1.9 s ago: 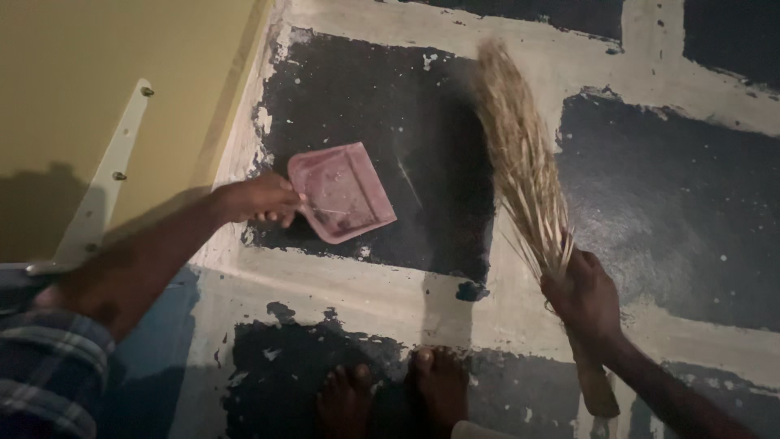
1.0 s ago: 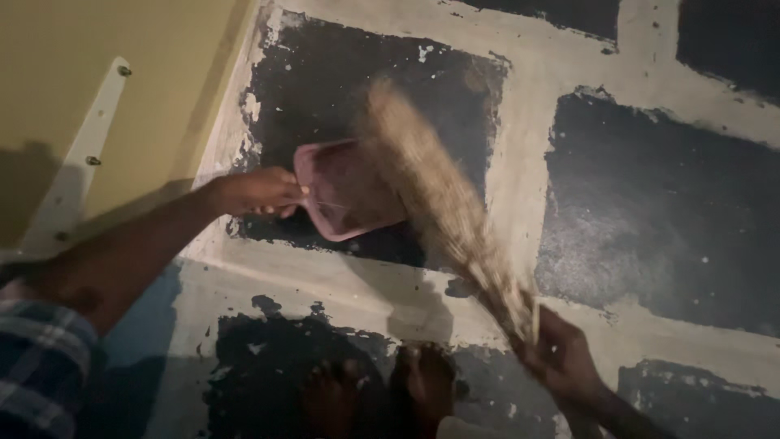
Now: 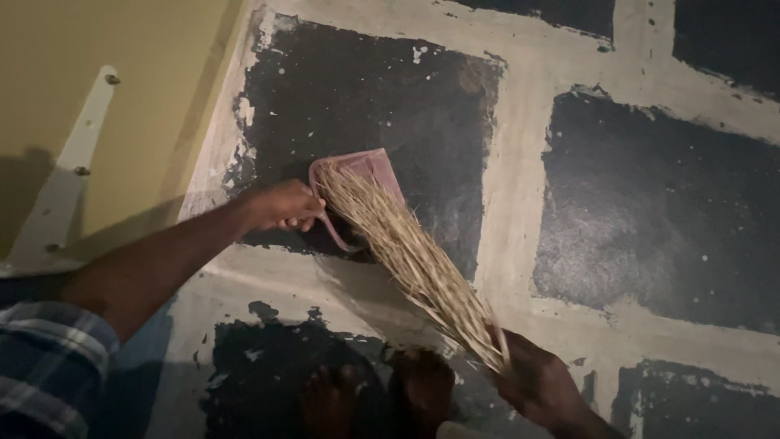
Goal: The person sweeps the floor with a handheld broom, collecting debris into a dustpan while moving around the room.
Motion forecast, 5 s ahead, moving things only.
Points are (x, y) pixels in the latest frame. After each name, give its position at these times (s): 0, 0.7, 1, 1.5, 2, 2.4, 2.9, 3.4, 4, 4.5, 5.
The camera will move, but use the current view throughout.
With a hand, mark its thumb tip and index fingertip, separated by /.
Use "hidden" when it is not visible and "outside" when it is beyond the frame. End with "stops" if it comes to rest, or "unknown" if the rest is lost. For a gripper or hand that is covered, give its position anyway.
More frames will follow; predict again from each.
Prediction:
pink plastic dustpan: (357, 195) (313, 45) outside (306, 16) (319, 50) (325, 66) (333, 69) (354, 71) (352, 78) (387, 34) (334, 9)
straw hand broom: (427, 278) (582, 106) (489, 89) (499, 137) (530, 160) (559, 154) (773, 300) (528, 124) (698, 120) (505, 8) (571, 5)
left hand: (321, 204)/(310, 218) (266, 78)/(274, 94) (248, 40)/(254, 57) (260, 56)/(259, 73) (267, 86)/(266, 105) (281, 95)/(276, 121) (281, 99)/(274, 127) (303, 99)/(297, 120) (310, 111)/(309, 132) (336, 83)/(332, 100) (295, 59)/(291, 89)
right hand: (501, 383)/(490, 328) (563, 163)/(573, 156) (507, 145)/(516, 133) (520, 223)/(534, 193) (554, 237)/(625, 228) (555, 283)/(570, 282) (657, 303)/(708, 321) (519, 234)/(545, 199) (628, 182)/(654, 175) (511, 133)/(528, 97) (550, 177)/(582, 148)

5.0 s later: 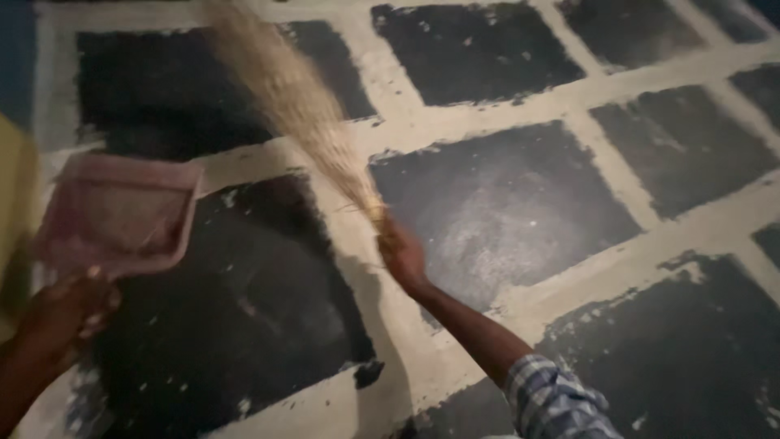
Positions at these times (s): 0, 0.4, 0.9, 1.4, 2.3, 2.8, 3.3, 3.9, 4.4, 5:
pink plastic dustpan: (119, 216) (168, 230) (115, 207) (106, 193) (173, 208) (200, 223) (225, 237) (174, 242) (173, 240) (148, 277)
straw hand broom: (311, 128) (501, 155) (282, 138) (303, 132) (432, 187) (589, 284) (466, 237) (531, 190) (336, 110) (179, 171)
left hand: (97, 274)/(108, 299) (166, 264)/(174, 286) (95, 259)/(107, 276) (119, 266)/(120, 268) (154, 280)/(157, 285) unknown
right hand: (381, 240)/(386, 209) (491, 216)/(501, 204) (356, 209)/(349, 185) (389, 226)/(382, 195) (440, 271)/(457, 246) (535, 385)/(572, 364) (453, 345)/(469, 312) (485, 245)/(518, 231) (368, 193)/(370, 157) (295, 198)/(265, 171)

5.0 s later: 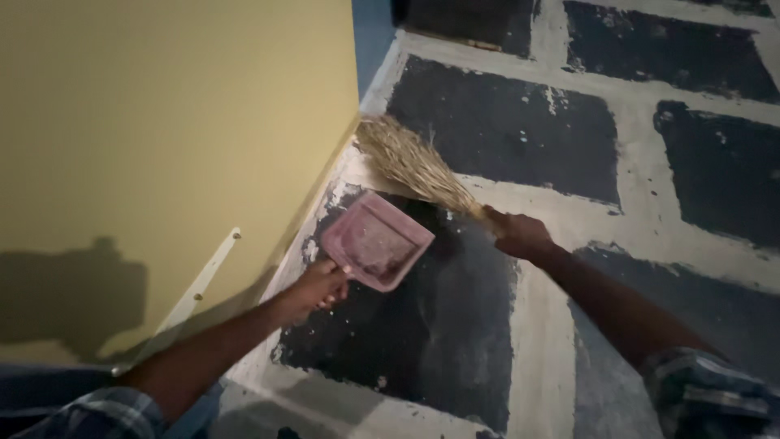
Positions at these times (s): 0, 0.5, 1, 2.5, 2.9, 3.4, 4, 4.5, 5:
pink plastic dustpan: (375, 241) (365, 229) (360, 209) (372, 188) (371, 191) (359, 170) (374, 179) (377, 178) (388, 170)
straw hand broom: (429, 177) (512, 276) (623, 218) (574, 291) (528, 335) (504, 342) (357, 421) (446, 347) (368, 351)
left hand: (348, 269)/(344, 282) (336, 260)/(332, 271) (334, 242)/(332, 252) (343, 222)/(344, 232) (341, 222)/(341, 233) (333, 205)/(334, 212) (346, 212)/(347, 221) (350, 210)/(349, 220) (357, 202)/(355, 215)
right hand: (502, 242)/(489, 207) (627, 389)/(604, 335) (625, 302)/(638, 290) outside/(638, 399) outside outside outside outside (416, 436)/(410, 422)

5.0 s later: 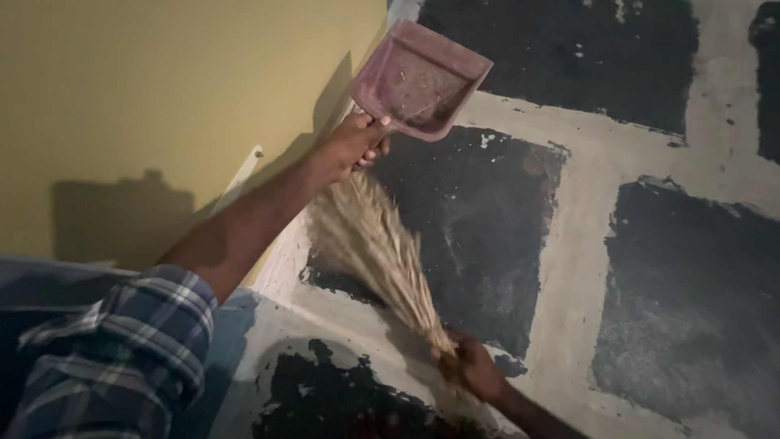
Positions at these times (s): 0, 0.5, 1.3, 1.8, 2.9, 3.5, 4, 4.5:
pink plastic dustpan: (420, 80) (418, 90) (421, 99) (415, 86) (405, 97) (407, 89) (383, 76) (398, 125)
straw hand broom: (392, 274) (481, 260) (490, 245) (591, 219) (638, 216) (592, 147) (492, 134) (544, 215)
left hand: (385, 119)/(382, 134) (386, 127)/(383, 140) (387, 137)/(383, 152) (382, 122)/(378, 135) (373, 134)/(371, 149) (376, 129)/(374, 142) (357, 121)/(357, 131) (358, 150)/(358, 166)
right hand: (436, 352)/(431, 339) (506, 370)/(496, 364) (589, 329)/(587, 303) (593, 360)/(592, 347) (579, 340)/(632, 314) (598, 194)/(620, 158) (546, 186)/(533, 144) (625, 269)/(612, 229)

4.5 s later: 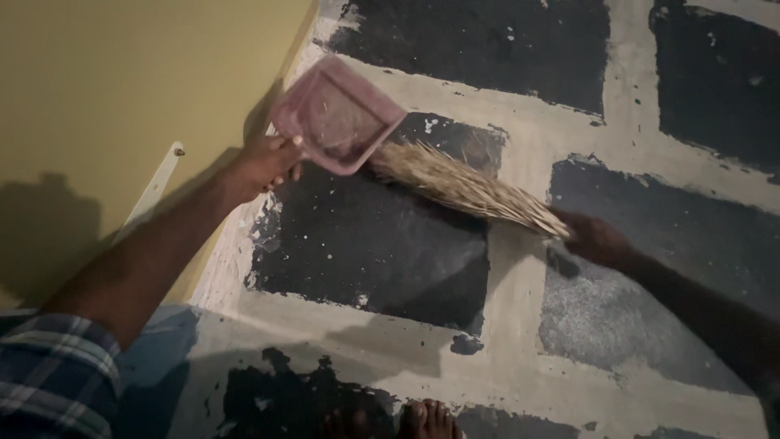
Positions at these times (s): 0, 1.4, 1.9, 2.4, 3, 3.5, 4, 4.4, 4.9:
pink plastic dustpan: (339, 115) (367, 218) (347, 222) (355, 215) (352, 224) (345, 240) (347, 232) (347, 223) (340, 241)
straw hand broom: (487, 198) (419, 289) (512, 194) (473, 251) (470, 261) (529, 269) (430, 303) (491, 242) (486, 253)
left hand: (297, 143)/(298, 161) (341, 226)/(331, 244) (315, 230)/(306, 247) (327, 224)/(322, 235) (316, 226)/(301, 246) (313, 244)/(308, 253) (323, 240)/(315, 254) (309, 230)/(296, 250) (305, 245)/(299, 255)
right hand: (560, 242)/(548, 207) (473, 382)/(470, 322) (519, 263)/(544, 222) (505, 305)/(504, 260) (506, 347)/(512, 294) (538, 327)/(548, 284) (493, 397)/(486, 341) (524, 328)/(530, 289) (514, 308)/(517, 263)

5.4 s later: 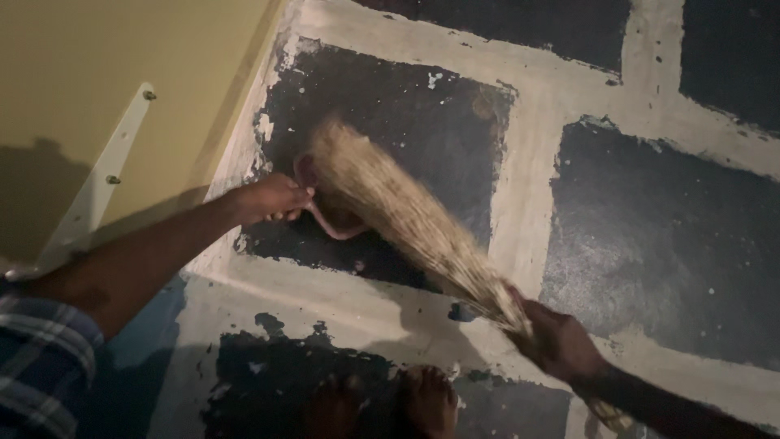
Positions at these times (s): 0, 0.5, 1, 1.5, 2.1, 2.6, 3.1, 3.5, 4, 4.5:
pink plastic dustpan: (341, 193) (333, 75) (334, 73) (330, 63) (329, 40) (333, 49) (330, 51) (328, 81) (330, 140) (366, 179)
straw hand broom: (445, 250) (524, 224) (372, 345) (427, 229) (448, 197) (425, 184) (442, 253) (468, 225) (523, 134) (564, 82)
left hand: (311, 194)/(301, 213) (290, 110)/(293, 131) (292, 100)/(295, 125) (285, 95)/(285, 117) (278, 78)/(279, 99) (284, 85)/(286, 105) (280, 85)/(278, 108) (280, 109)/(274, 139) (279, 156)/(264, 182) (334, 192)/(329, 207)
right hand: (510, 337)/(510, 294) (550, 305)/(559, 285) (454, 357)/(442, 315) (487, 266)/(485, 250) (468, 299)/(471, 280) (452, 218)/(460, 209) (516, 288)/(517, 270) (535, 256)/(543, 235) (563, 195)/(563, 190) (591, 153)/(602, 113)

